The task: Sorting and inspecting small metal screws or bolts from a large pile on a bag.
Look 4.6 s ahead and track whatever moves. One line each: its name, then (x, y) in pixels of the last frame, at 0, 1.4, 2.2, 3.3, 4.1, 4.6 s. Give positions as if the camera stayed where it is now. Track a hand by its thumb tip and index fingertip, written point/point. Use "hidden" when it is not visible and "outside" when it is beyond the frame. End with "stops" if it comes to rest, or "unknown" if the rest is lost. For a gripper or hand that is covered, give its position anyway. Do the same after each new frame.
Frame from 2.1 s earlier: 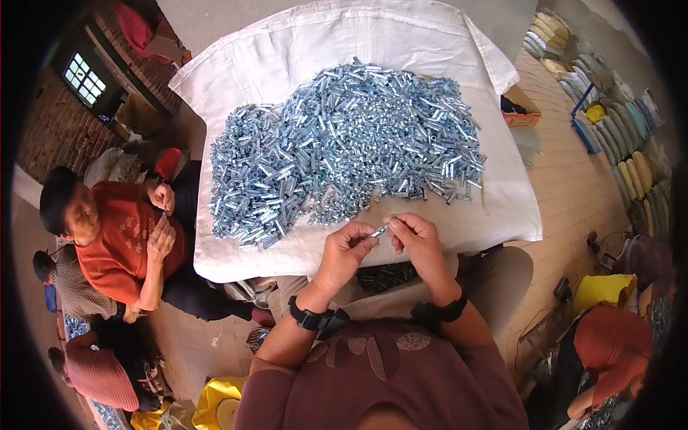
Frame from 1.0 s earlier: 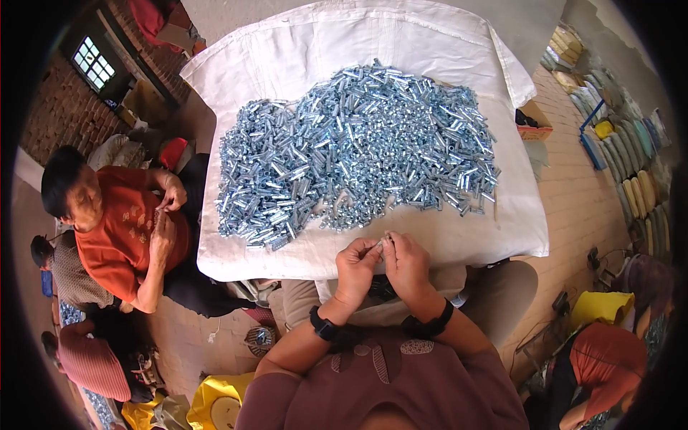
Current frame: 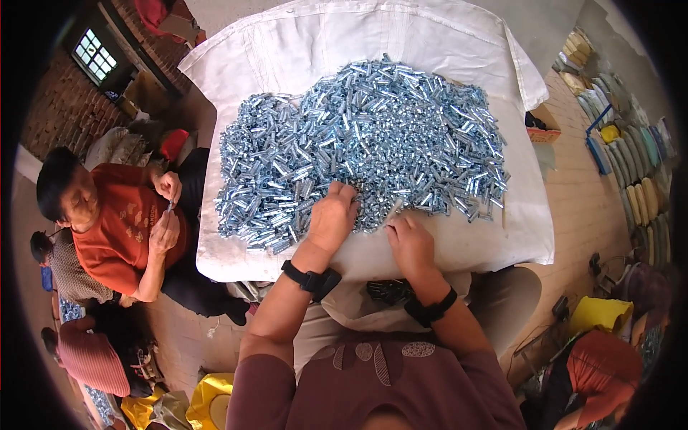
left hand: (356, 206)/(353, 199) (385, 250)/(383, 250) (400, 198)/(398, 191) (394, 256)/(397, 258) (395, 245)/(396, 247) (396, 243)/(396, 250)
right hand: (387, 230)/(394, 228) (398, 249)/(402, 252) (408, 220)/(408, 214) (403, 255)/(404, 252) (404, 245)/(405, 238) (405, 243)/(404, 239)

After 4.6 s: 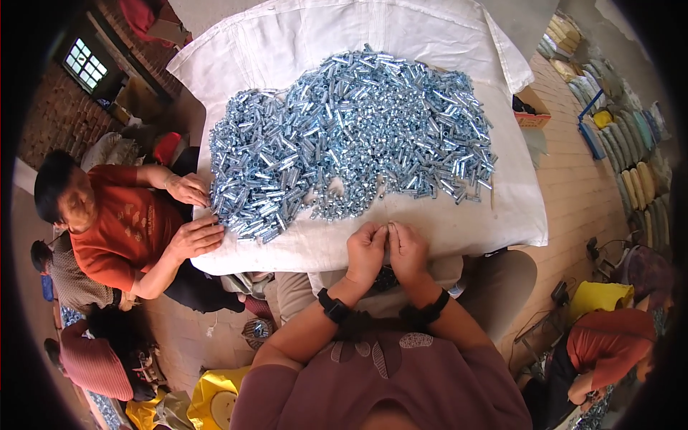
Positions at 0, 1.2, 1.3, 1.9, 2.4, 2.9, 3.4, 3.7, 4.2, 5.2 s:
silver metal anchor sleeve: hidden (391, 231) (391, 233) (389, 242) (394, 256) (394, 256) hidden hidden hidden hidden
left hand: (384, 228)/(385, 236) (377, 227)/(375, 230) (376, 229)/(375, 231) (377, 244)/(380, 240) (384, 256)/(386, 248) (382, 264)/(386, 258) (374, 201)/(369, 198) (373, 205)/(367, 203) (371, 219)/(372, 216) (380, 251)/(381, 245)
right hand: (393, 228)/(392, 224) (399, 234)/(395, 228) (399, 235)/(395, 230) (402, 235)/(395, 239) (403, 240)/(402, 250) (403, 237)/(408, 234) (405, 209)/(414, 205) (406, 207)/(414, 195) (398, 207)/(401, 198) (406, 235)/(397, 240)

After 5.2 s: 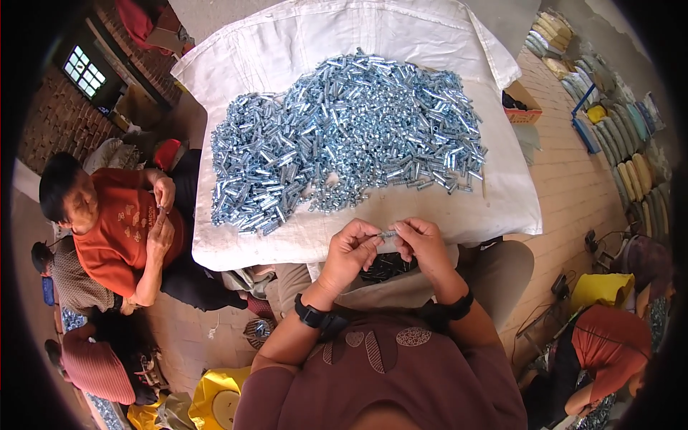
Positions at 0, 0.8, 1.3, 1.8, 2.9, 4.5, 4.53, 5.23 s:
silver metal anchor sleeve: hidden hidden (393, 175) (389, 224) hidden hidden hidden hidden
left hand: (376, 239)/(377, 233) (371, 210)/(371, 200) (367, 202)/(365, 195) (378, 227)/(380, 222) (381, 193)/(379, 189) (381, 233)/(382, 231) (381, 233)/(382, 231) (385, 237)/(388, 230)
right hand: (400, 223)/(392, 229) (399, 187)/(396, 179) (399, 186)/(400, 173) (401, 219)/(399, 221) (406, 194)/(405, 191) (405, 228)/(402, 232) stops

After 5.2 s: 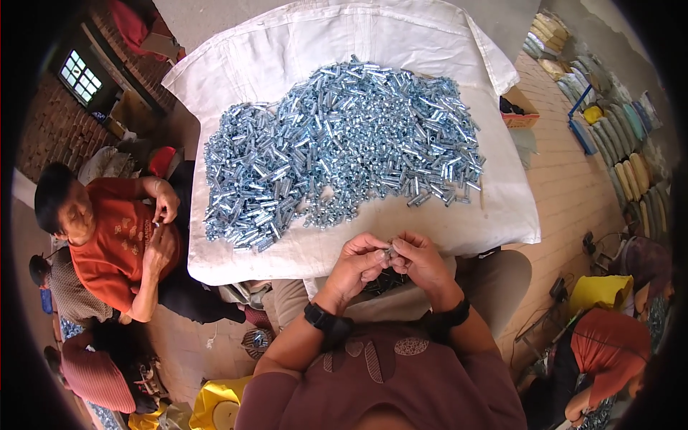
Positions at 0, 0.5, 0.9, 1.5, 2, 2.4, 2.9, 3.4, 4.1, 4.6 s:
silver metal anchor sleeve: hidden hidden (393, 195) (389, 236) (392, 247) (389, 260) (390, 255) hidden hidden hidden
silver metal anchor sleeve: hidden hidden hidden hidden hidden hidden hidden hidden (402, 204) (394, 244)
left hand: (381, 253)/(384, 245) (354, 225)/(350, 216) (346, 221)/(342, 217) (370, 238)/(373, 236) (379, 249)/(381, 246) (382, 261)/(383, 254) (382, 255)/(381, 249) (349, 220)/(352, 217) (358, 222)/(355, 221) (380, 249)/(383, 243)
right hand: (399, 240)/(395, 245) (392, 197)/(394, 186) (392, 198)/(393, 191) (398, 234)/(395, 233) (403, 239)/(402, 249) (398, 246)/(399, 257) (396, 244)/(391, 253) (415, 204)/(409, 197) (404, 201)/(404, 195) (407, 237)/(401, 235)

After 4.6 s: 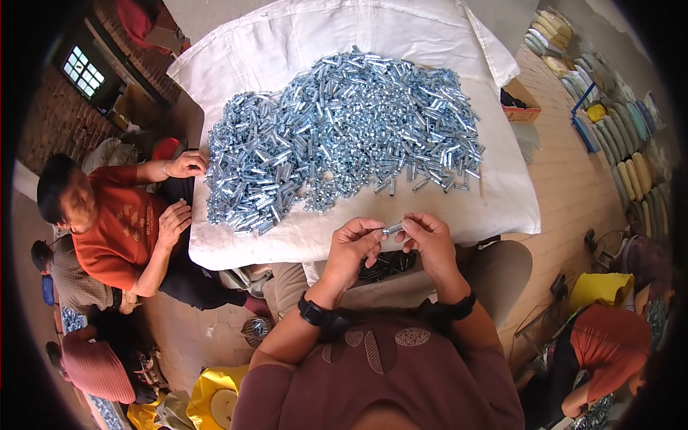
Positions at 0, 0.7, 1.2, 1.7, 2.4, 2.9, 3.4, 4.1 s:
silver metal anchor sleeve: (393, 228) (390, 233) (383, 253) hidden hidden hidden hidden hidden
silver metal anchor sleeve: hidden hidden hidden (396, 186) (390, 236) (391, 250) (379, 245) hidden
left hand: (378, 232)/(382, 227) (378, 238)/(378, 235) (365, 230)/(366, 226) (359, 223)/(360, 220) (376, 236)/(378, 233) (380, 249)/(384, 242) (369, 244)/(372, 240) (355, 203)/(354, 204)
right hand: (406, 222)/(401, 220) (404, 224)/(402, 232) (397, 234)/(396, 241) (393, 193)/(401, 183) (402, 230)/(393, 233) (399, 236)/(394, 246) (380, 233)/(378, 238) (393, 199)/(392, 184)

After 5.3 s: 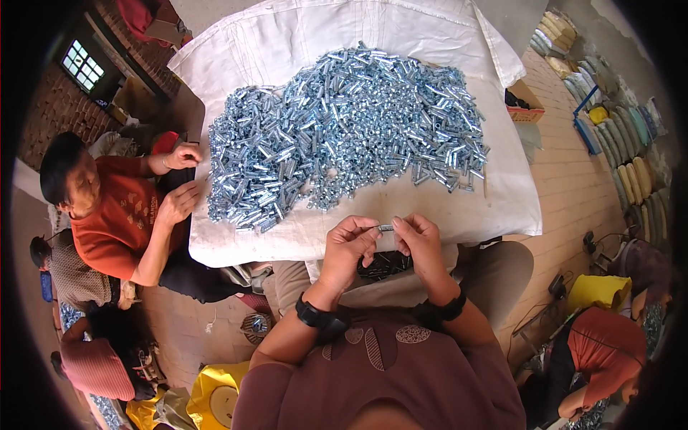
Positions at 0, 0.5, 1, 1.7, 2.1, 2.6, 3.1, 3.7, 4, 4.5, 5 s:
silver metal anchor sleeve: (386, 228) (390, 246) (377, 260) hidden hidden hidden hidden hidden hidden hidden hidden
silver metal anchor sleeve: hidden hidden hidden (399, 197) (395, 208) (395, 207) (393, 227) (393, 229) (391, 229) (386, 238) hidden
left hand: (375, 231)/(376, 225) (383, 249)/(383, 238) (373, 240)/(374, 233) (352, 204)/(354, 199) (351, 200)/(350, 195) (361, 207)/(360, 200) (380, 229)/(381, 225) (379, 233)/(381, 227) (379, 233)/(380, 228) (379, 239)/(382, 232) (386, 180)/(387, 174)
right hand: (397, 221)/(399, 231) (396, 231)/(403, 243) (393, 201)/(395, 196) (402, 195)/(400, 189) (402, 205)/(400, 201) (402, 204)/(400, 201) (404, 222)/(399, 225) (406, 220)/(403, 232) (403, 218)/(401, 234) (393, 224)/(394, 238) (389, 196)/(394, 188)

